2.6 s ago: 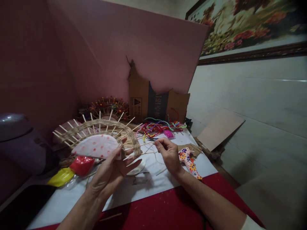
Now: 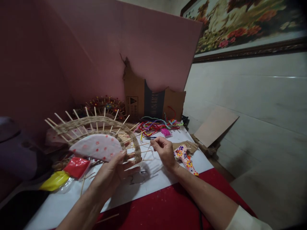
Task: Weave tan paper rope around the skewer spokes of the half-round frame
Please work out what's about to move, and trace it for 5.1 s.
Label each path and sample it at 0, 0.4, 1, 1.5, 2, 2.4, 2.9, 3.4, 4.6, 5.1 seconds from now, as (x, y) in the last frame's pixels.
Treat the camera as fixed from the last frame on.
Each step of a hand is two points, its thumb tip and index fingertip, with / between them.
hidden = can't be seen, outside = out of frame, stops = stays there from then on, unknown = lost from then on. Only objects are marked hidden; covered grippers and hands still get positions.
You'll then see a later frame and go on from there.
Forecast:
half-round skewer frame with polka-dot center: (97, 136) (104, 136) (111, 138) (116, 138) (116, 135) (120, 136) (128, 142) (128, 141) (42, 117) outside
tan paper rope: (150, 145) (147, 150) (150, 145) (148, 148) (154, 141) (150, 146) (159, 143) (153, 143) (125, 75) (135, 115)
left hand: (128, 152)/(132, 148) (132, 155)/(137, 154) (132, 155)/(135, 147) (132, 158)/(137, 150) (135, 158)/(137, 151) (136, 161)/(138, 156) (135, 167)/(143, 162) (133, 166)/(144, 161) (97, 135)/(105, 115) (98, 119)/(107, 92)
right hand: (151, 140)/(153, 147) (148, 147)/(148, 148) (151, 140)/(153, 143) (147, 144)/(149, 149) (156, 134)/(159, 141) (151, 142)/(152, 145) (158, 139)/(160, 141) (152, 144)/(153, 146) (132, 60)/(127, 70) unknown

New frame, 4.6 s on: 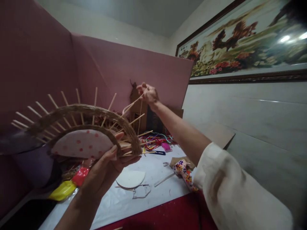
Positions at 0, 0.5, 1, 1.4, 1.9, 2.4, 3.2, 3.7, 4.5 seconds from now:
half-round skewer frame with polka-dot center: (84, 130) (75, 108) (108, 145) (118, 142) (122, 153) (123, 152) (128, 155) (134, 159) (135, 163)
tan paper rope: (137, 100) (144, 130) (152, 168) (152, 159) (149, 166) (157, 161) (155, 166) (158, 163) (154, 160)
left hand: (117, 145)/(122, 130) (124, 133)/(129, 115) (128, 168)/(136, 156) (130, 164)/(138, 159) (134, 173)/(140, 166) (136, 175)/(142, 168) (138, 182)/(144, 178) (137, 186)/(148, 185) (137, 191)/(147, 186)

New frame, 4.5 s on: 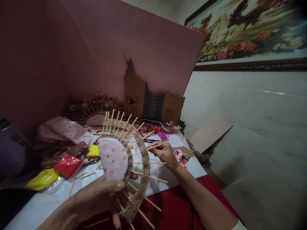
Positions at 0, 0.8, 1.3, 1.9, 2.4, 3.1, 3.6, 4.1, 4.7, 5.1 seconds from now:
half-round skewer frame with polka-dot center: (125, 153) (130, 162) (132, 164) (134, 166) (136, 167) (138, 170) (139, 173) (140, 174) (140, 192) (134, 191)
tan paper rope: (147, 150) (153, 150) (156, 149) (158, 146) (158, 148) (159, 147) (161, 148) (156, 144) (149, 148) (148, 150)
left hand: (125, 185)/(137, 179) (127, 192)/(137, 188) (124, 199)/(136, 195) (125, 205)/(138, 196) (126, 204)/(136, 195) (124, 212)/(136, 199) (119, 221)/(136, 201) (123, 221)/(136, 202) (134, 163)/(135, 165) (129, 154)/(130, 152)
right hand: (148, 148)/(147, 150) (155, 145)/(154, 145) (156, 143)/(156, 145) (158, 139)/(161, 145) (157, 142)/(160, 145) (158, 141)/(162, 143) (161, 138)/(160, 145) (154, 141)/(156, 147) (147, 148)/(152, 153) (147, 151)/(150, 155)

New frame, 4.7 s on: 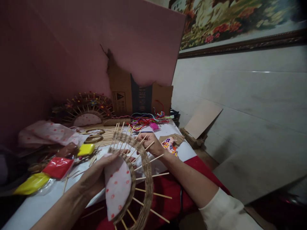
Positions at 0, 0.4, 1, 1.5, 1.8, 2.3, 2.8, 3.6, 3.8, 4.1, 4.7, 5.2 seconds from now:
half-round skewer frame with polka-dot center: (130, 181) (124, 181) (119, 196) (119, 197) (120, 198) (121, 199) (121, 201) stops
tan paper rope: (137, 140) (137, 142) (133, 150) (132, 152) (134, 151) (130, 155) (123, 156) (130, 147) (131, 149) (128, 151) (128, 153) (131, 148)
left hand: (122, 156)/(123, 157) (117, 149)/(117, 146) (119, 156)/(125, 151) (120, 157)/(126, 153) (121, 158)/(127, 154) (123, 160)/(128, 156) (124, 160)/(129, 158) (123, 163)/(130, 155) (122, 163)/(129, 155) (122, 161)/(126, 157) stops
right hand: (134, 140)/(140, 144) (135, 143)/(139, 147) (133, 147)/(136, 152) (132, 151)/(133, 150) (133, 146)/(136, 147) (129, 151)/(133, 151) (122, 156)/(126, 154) (129, 144)/(133, 145) (129, 149)/(132, 146) (127, 156)/(130, 150) (127, 156)/(130, 152) (131, 147)/(133, 144)

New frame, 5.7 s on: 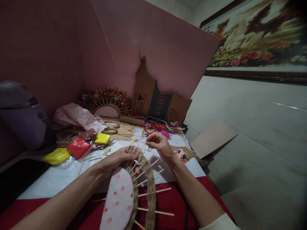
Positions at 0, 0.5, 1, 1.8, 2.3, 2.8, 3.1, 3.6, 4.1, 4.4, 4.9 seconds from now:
tan paper rope: (145, 145) (146, 145) (142, 146) (140, 149) (143, 146) (141, 146) (142, 146) (141, 146) (141, 139) (140, 141) (135, 150)
left hand: (138, 158)/(141, 155) (139, 158)/(141, 154) (140, 159)/(144, 158) (141, 160)/(145, 157) (144, 162)/(145, 161) (144, 162)/(145, 160) (143, 162)/(144, 161) (145, 158)/(145, 160) (144, 159)/(147, 158) (144, 160)/(146, 159) (145, 159)/(148, 160)
right hand: (147, 144)/(148, 141) (147, 144)/(147, 141) (143, 144)/(144, 145) (140, 149)/(141, 149) (142, 141)/(145, 143) (140, 146)/(143, 148) (139, 151)/(143, 151) (139, 150)/(143, 151) (136, 143)/(143, 144) (138, 137)/(144, 141) (134, 149)/(139, 150)

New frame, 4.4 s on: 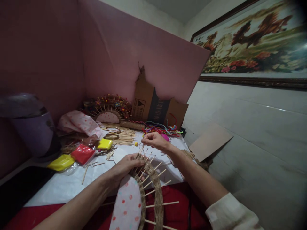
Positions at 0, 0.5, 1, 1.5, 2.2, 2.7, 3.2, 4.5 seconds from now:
tan paper rope: (142, 145) (138, 153) (137, 153) (139, 146) (142, 150) (146, 148) (147, 148) (149, 150)
left hand: (147, 163)/(149, 162) (148, 161)/(150, 163) (148, 160)/(149, 163) (146, 161)/(149, 160) (147, 159)/(145, 162) (148, 158)/(142, 154) (146, 157)/(142, 154) (146, 158)/(141, 152)
right hand: (141, 141)/(146, 144) (137, 153)/(142, 153) (136, 152)/(141, 154) (136, 145)/(143, 143) (146, 156)/(144, 154) (149, 151)/(148, 149) (148, 148)/(149, 148) (150, 150)/(152, 150)

